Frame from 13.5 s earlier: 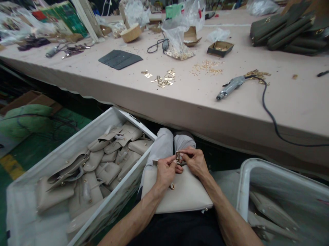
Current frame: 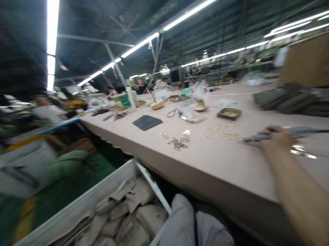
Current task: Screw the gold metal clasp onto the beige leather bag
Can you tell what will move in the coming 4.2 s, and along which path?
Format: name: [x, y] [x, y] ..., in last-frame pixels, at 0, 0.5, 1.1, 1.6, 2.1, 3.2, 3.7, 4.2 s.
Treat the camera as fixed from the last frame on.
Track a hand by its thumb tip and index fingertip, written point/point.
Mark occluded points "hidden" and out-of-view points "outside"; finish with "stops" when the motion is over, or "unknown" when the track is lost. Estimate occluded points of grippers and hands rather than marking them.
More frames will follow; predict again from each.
grey corded electric screwdriver: hidden hidden [315, 172] outside outside outside outside outside

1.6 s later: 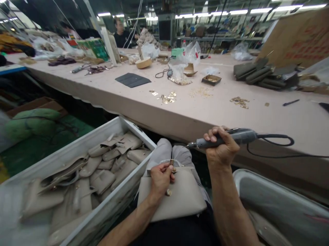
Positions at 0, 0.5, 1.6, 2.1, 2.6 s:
grey corded electric screwdriver: [224, 139] [203, 152] [198, 152] [191, 151] [188, 155]
right hand: [219, 131]/[223, 132] [195, 144]/[198, 147] [185, 147]/[189, 148] [175, 151]/[179, 151] [170, 157]/[173, 158]

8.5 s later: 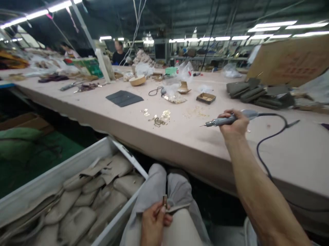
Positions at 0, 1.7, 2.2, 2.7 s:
beige leather bag: [172, 231] outside outside outside
gold metal clasp: [165, 202] [161, 209] [160, 209] [160, 214]
grey corded electric screwdriver: [231, 119] [176, 205] [173, 205] [170, 205]
left hand: [169, 204]/[170, 205] [162, 213]/[166, 207] [161, 215]/[166, 208] [160, 215]/[164, 208]
right hand: [232, 112]/[236, 115] [162, 201]/[167, 200] unknown

